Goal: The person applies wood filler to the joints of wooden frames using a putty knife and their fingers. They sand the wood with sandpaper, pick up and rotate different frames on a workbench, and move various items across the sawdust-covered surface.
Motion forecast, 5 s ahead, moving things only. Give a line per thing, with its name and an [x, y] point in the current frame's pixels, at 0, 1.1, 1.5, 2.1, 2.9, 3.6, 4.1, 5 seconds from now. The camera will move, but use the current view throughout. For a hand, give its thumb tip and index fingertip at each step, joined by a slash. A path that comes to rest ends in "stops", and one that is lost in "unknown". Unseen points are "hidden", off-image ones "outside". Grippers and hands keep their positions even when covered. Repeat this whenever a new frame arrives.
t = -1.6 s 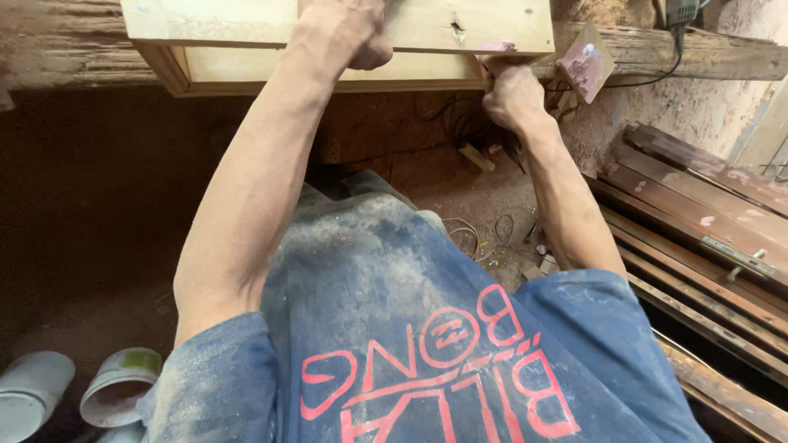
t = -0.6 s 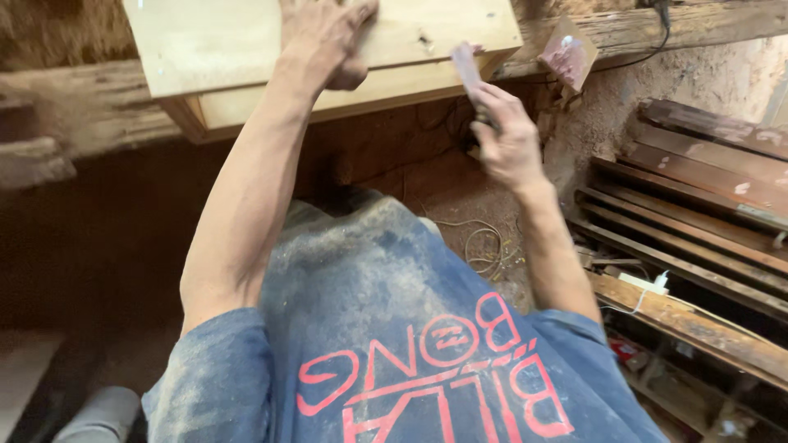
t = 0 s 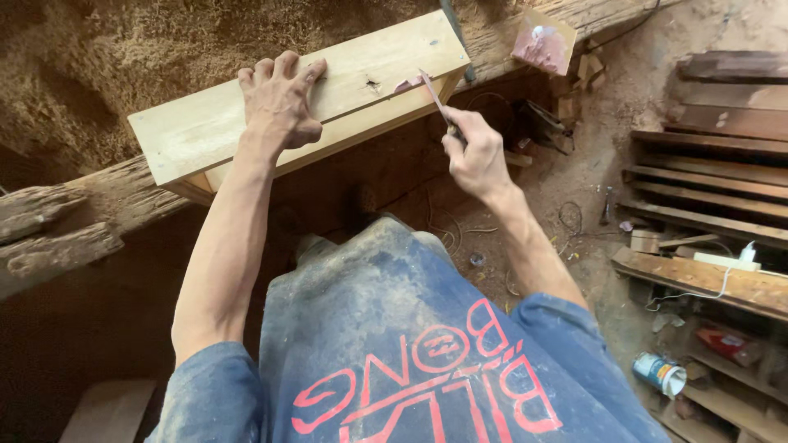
putty knife: [441, 107] [282, 172] [277, 175] [296, 177] [288, 175] [291, 168] [304, 210] [445, 115]
pale wooden box frame: [308, 108] [348, 115] [349, 119] [350, 115] [362, 112] [360, 112] [360, 117] [343, 99]
left hand: [297, 131]/[322, 62] [291, 129]/[276, 118] [290, 131]/[283, 124] [294, 132]/[288, 124] [302, 133]/[292, 109] [302, 142]/[298, 94] [303, 152]/[306, 84] [290, 154]/[300, 78]
right hand: [449, 137]/[445, 110] [295, 196]/[287, 174] [285, 196]/[272, 175] [314, 199]/[295, 178] [311, 196]/[292, 177] [287, 176]/[280, 157] [327, 228]/[301, 212] [455, 143]/[452, 119]

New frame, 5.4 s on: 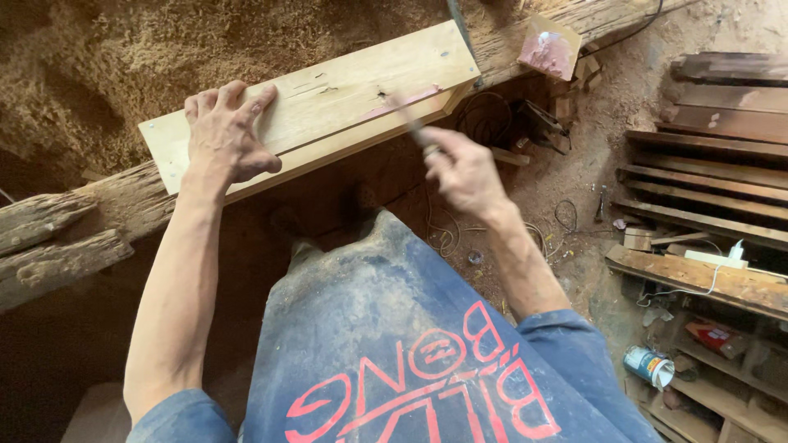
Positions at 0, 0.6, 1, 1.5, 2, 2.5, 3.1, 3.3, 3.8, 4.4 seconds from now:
putty knife: [412, 126] [353, 188] [246, 190] [262, 181] [259, 182] [263, 179] [266, 180] [266, 194] [271, 202] [248, 196]
pale wooden box frame: [316, 111] [315, 121] [335, 124] [337, 127] [334, 130] [334, 130] [329, 130] [327, 135] [332, 128] [332, 130]
left hand: [267, 169]/[274, 93] [265, 167]/[260, 95] [270, 147]/[261, 139] [275, 145]/[268, 142] [268, 148]/[264, 145] [277, 146]/[270, 141] [274, 156]/[265, 137] [272, 156]/[263, 139] [268, 157]/[253, 147] [266, 159]/[255, 138]
right hand: [433, 156]/[424, 133] [376, 211]/[364, 195] [253, 211]/[247, 182] [274, 195]/[256, 170] [259, 194]/[250, 169] [266, 186]/[253, 164] [270, 191]/[253, 174] [283, 210]/[261, 191] [295, 221]/[276, 199] [244, 207]/[238, 180]

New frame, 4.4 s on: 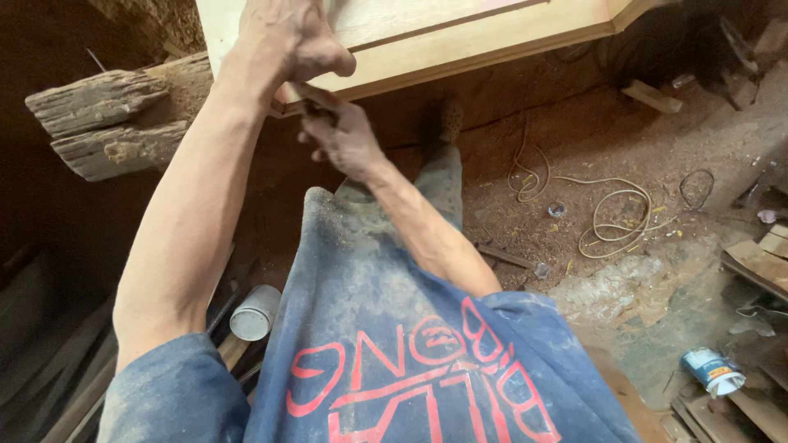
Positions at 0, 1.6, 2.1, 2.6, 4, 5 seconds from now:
putty knife: [308, 105] [358, 162] [507, 66] [522, 75] outside [711, 82]
pale wooden box frame: [419, 27] hidden [422, 25] [383, 22] [307, 86] [307, 86]
right hand: [301, 118]/[299, 81] [380, 185]/[370, 167] [519, 118]/[507, 66] [546, 113]/[529, 67] outside [718, 102]/[711, 67]

